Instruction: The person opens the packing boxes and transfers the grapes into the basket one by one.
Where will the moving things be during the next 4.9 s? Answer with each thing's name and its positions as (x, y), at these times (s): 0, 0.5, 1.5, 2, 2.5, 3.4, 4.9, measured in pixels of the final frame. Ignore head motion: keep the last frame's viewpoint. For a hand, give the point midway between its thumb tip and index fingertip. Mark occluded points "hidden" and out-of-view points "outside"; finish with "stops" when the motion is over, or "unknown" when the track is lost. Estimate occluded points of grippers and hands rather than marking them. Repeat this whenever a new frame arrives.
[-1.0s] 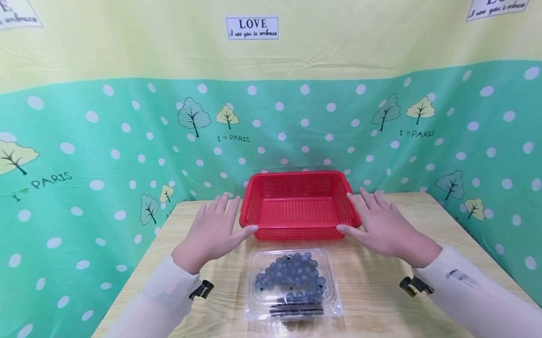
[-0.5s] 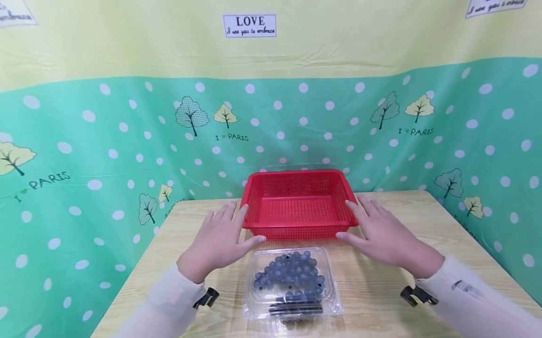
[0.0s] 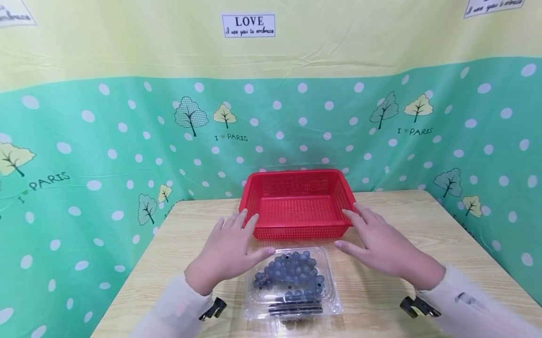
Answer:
left hand: (262, 235) (272, 246) (294, 266) (309, 279) (319, 286) (327, 296) (330, 306)
right hand: (338, 229) (334, 239) (333, 260) (333, 273) (335, 285) (339, 301) (342, 314)

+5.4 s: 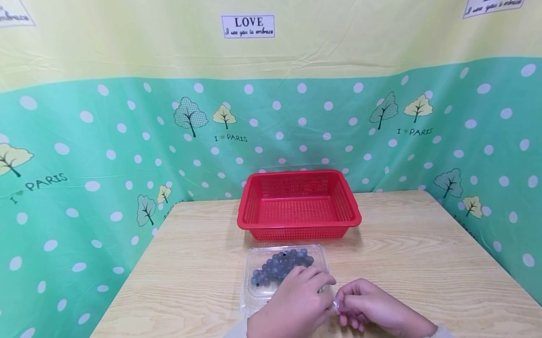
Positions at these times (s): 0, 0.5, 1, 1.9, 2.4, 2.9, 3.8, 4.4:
left hand: (329, 307) (327, 308) (324, 305) (313, 309) (304, 311) (298, 315) (283, 313) (274, 313)

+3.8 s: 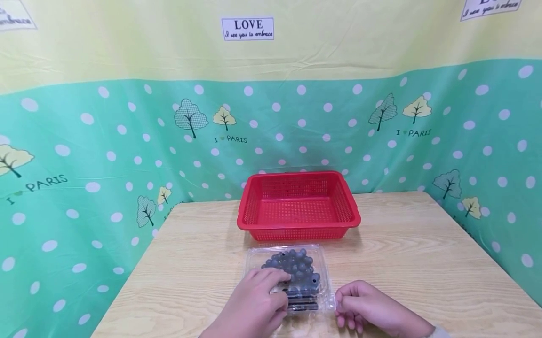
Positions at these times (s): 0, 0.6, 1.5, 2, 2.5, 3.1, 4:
left hand: (282, 313) (274, 313) (261, 315) (252, 316) (246, 316) (239, 316) (240, 315)

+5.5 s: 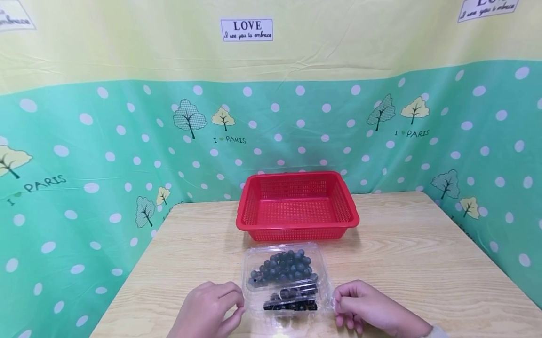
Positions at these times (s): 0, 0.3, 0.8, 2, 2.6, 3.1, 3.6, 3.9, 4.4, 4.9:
clear plastic clamshell box: (286, 283) (286, 282) (286, 282) (286, 281) (286, 280) (286, 280) (287, 278) (287, 277) (287, 274) (288, 270)
left hand: (238, 313) (238, 311) (238, 310) (236, 297) (235, 287) (235, 275) (234, 264) (235, 256) (237, 246) (238, 235)

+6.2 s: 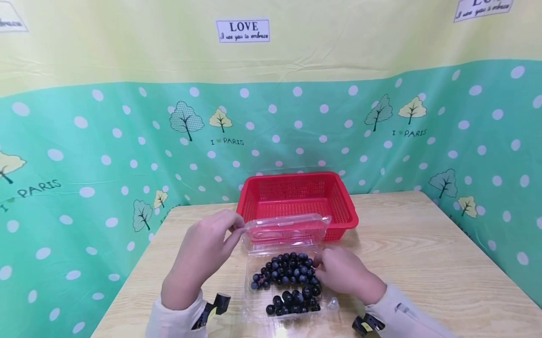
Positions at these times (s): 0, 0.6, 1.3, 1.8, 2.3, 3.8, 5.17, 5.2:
right hand: (313, 272) (312, 278) (316, 281) (317, 274) (314, 262) (320, 260) (310, 251) (311, 251)

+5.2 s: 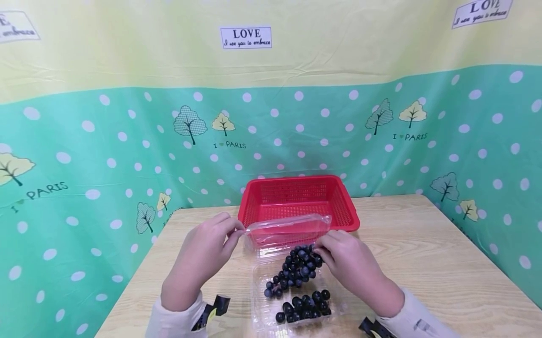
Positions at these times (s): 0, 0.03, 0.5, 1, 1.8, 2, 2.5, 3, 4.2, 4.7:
large bunch of dark blue-purple grapes: (296, 269) (296, 269) (302, 266) (312, 263) (320, 256) (322, 256) (326, 252) (329, 246) (340, 221) (340, 212)
right hand: (313, 253) (313, 252) (315, 249) (320, 246) (328, 238) (329, 237) (335, 231) (338, 222) (343, 200) (343, 187)

